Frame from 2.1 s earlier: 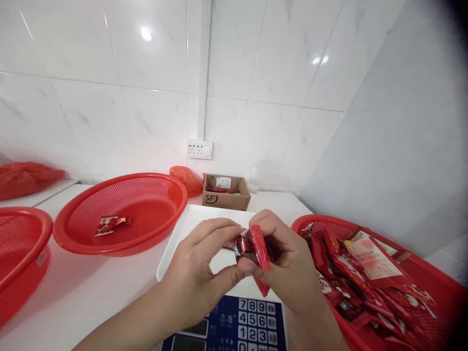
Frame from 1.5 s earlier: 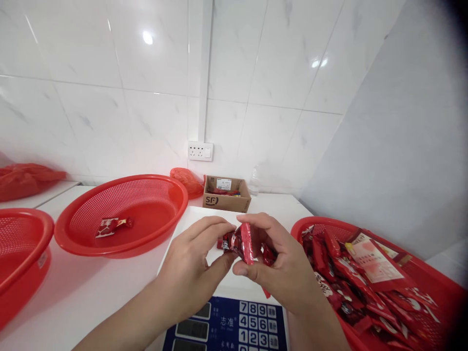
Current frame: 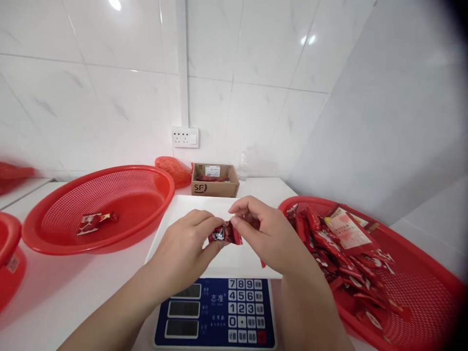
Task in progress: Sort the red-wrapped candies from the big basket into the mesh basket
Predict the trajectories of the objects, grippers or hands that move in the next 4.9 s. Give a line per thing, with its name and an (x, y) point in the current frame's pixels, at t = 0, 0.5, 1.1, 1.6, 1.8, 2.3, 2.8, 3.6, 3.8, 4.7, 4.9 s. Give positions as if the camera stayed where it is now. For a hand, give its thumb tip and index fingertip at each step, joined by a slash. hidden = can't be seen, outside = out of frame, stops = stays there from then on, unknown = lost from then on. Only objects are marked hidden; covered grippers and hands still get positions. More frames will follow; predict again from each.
small dark red wrapped candy: (225, 233) (216, 245) hidden hidden hidden hidden hidden hidden hidden hidden hidden
red milk candy with cartoon face: (263, 261) (266, 240) (238, 231) (225, 222) (226, 220) (231, 221) (230, 225) (232, 223) (230, 223) (231, 243) (231, 243)
red milk candy with cartoon face: hidden hidden (272, 231) hidden hidden hidden hidden hidden (251, 224) (276, 223) (253, 230)
left hand: (220, 235)/(227, 233) (211, 250)/(218, 239) (234, 233)/(246, 231) (218, 213)/(222, 238) (217, 215)/(220, 237) (228, 220)/(227, 240) (227, 216)/(221, 246) (220, 211)/(219, 238) (220, 210)/(215, 237) (233, 239)/(236, 228) (244, 229)/(240, 227)
right hand: (233, 216)/(230, 216) (255, 193)/(254, 196) (282, 187)/(283, 188) (215, 239)/(210, 215) (218, 228)/(215, 216) (223, 225)/(218, 216) (211, 243)/(213, 219) (211, 240)/(220, 219) (212, 233)/(231, 230) (278, 181)/(266, 179) (267, 187)/(248, 183)

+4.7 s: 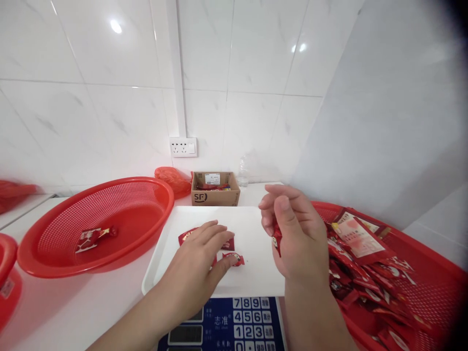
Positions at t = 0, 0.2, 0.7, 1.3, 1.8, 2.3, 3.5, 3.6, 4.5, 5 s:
red milk candy with cartoon face: (277, 240) (253, 248) (240, 245) (220, 231) (226, 234) (227, 244) (234, 252) (236, 251) (245, 236) (245, 236)
left hand: (235, 255)/(238, 241) (244, 246)/(241, 242) (244, 245)/(233, 240) (217, 240)/(202, 227) (212, 252)/(214, 237) (202, 260)/(210, 248) (204, 264)/(215, 245) (206, 262)/(215, 244) (224, 251)/(222, 223) (216, 253)/(222, 232)
right hand: (276, 194)/(264, 191) (264, 201)/(245, 196) (246, 217)/(236, 197) (212, 250)/(209, 221) (217, 252)/(212, 225) (217, 268)/(221, 240) (203, 279)/(223, 251) (205, 290)/(222, 247) (251, 214)/(242, 198) (264, 218)/(250, 198)

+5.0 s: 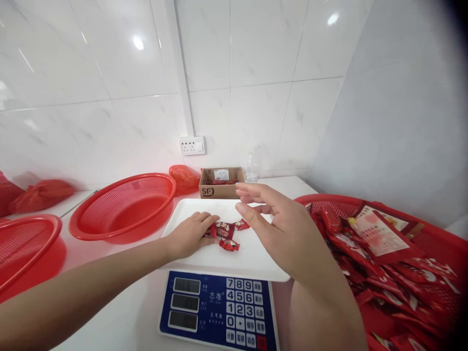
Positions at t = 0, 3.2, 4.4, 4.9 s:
left hand: (214, 239)/(222, 221) (225, 176)/(229, 164) (239, 232)/(243, 208) (242, 228)/(249, 224)
right hand: (238, 201)/(231, 185) outside (305, 279)/(302, 269) (254, 222)/(264, 226)

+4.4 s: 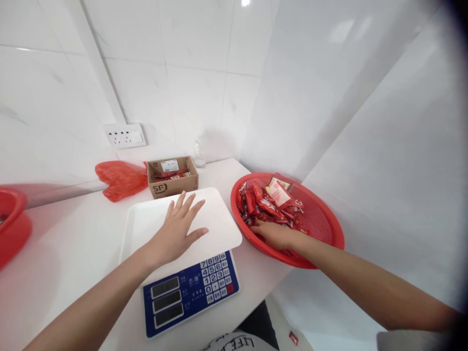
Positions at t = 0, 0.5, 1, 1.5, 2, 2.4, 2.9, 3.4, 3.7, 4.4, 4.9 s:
pink candy packet with heart: hidden (231, 221) (190, 236) (196, 247) (195, 245) (202, 242) (200, 243) (201, 237) (195, 237) (196, 245) (200, 250)
maroon candy packet with white characters: hidden (225, 204) (192, 213) (195, 219) (203, 218) (211, 219) (213, 215) (210, 214) (215, 221) (215, 230) (216, 233)
left hand: (206, 226)/(204, 203) (215, 229)/(216, 221) (181, 221)/(179, 231) (191, 242)/(187, 224) (198, 256)/(194, 234) (205, 259)/(197, 227) (192, 251)/(200, 229) (190, 244)/(200, 225) (196, 242)/(202, 230) (189, 245)/(205, 245) (196, 251)/(200, 259)
right hand: (250, 238)/(247, 232) (221, 219)/(227, 218) (183, 261)/(184, 219) (190, 276)/(187, 233) (202, 277)/(193, 227) (203, 262)/(204, 241) (198, 270)/(202, 219) (196, 263)/(197, 216) (203, 232)/(197, 224) (207, 238)/(202, 243) (212, 242)/(213, 253)

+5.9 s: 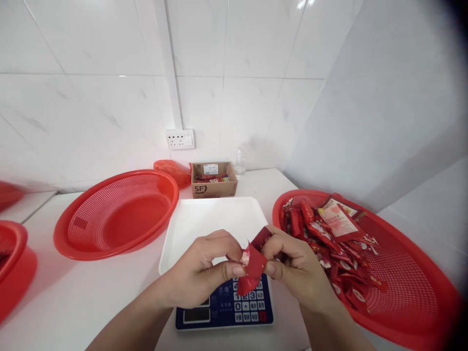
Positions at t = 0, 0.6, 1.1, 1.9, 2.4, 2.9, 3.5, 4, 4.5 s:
pink candy packet with heart: (250, 268) (243, 251) (252, 261) (233, 252) (208, 233) (188, 219) stops
maroon candy packet with white characters: (265, 242) (267, 242) (266, 242) (255, 241) (252, 238) (234, 245) (238, 253) (252, 269) (252, 264)
left hand: (248, 267)/(244, 279) (237, 255)/(240, 261) (239, 259)/(245, 263) (229, 252)/(230, 247) (209, 223)/(210, 221) (239, 244)/(237, 249) (252, 267)/(260, 258) (256, 285)/(263, 276) (256, 276)/(259, 268)
right hand: (264, 266)/(264, 273) (246, 253)/(247, 243) (234, 270)/(241, 246) (234, 263)/(233, 231) (246, 245)/(251, 212) (243, 252)/(232, 246) (246, 254)/(231, 257) (249, 286)/(235, 250) (255, 271)/(242, 257)

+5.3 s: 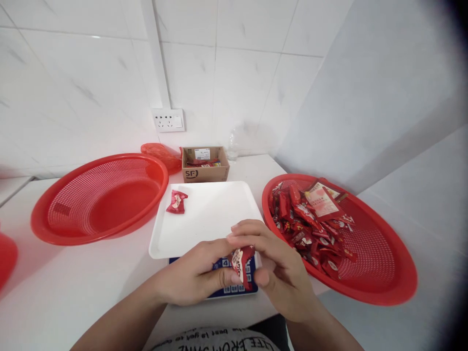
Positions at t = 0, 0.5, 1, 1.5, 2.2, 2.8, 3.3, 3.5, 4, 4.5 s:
maroon candy packet with white characters: (242, 263) (235, 255) (233, 268) (233, 276) (232, 247) (223, 240) (194, 212) (205, 213) stops
left hand: (251, 276)/(249, 282) (234, 264)/(239, 251) (233, 249)/(225, 270) (233, 255)/(240, 265) (240, 255)/(240, 253) (223, 240)/(220, 253) (196, 219)/(195, 201) (201, 217)/(206, 205) (212, 219)/(217, 193) (211, 226)/(218, 204)
right hand: (254, 279)/(226, 244) (245, 245)/(236, 249) (242, 253)/(239, 266) (229, 266)/(242, 272) (251, 237)/(245, 243) (230, 230)/(226, 243) (270, 246)/(265, 251) (285, 244)/(277, 249) (300, 257)/(294, 245) (299, 246)/(298, 239)

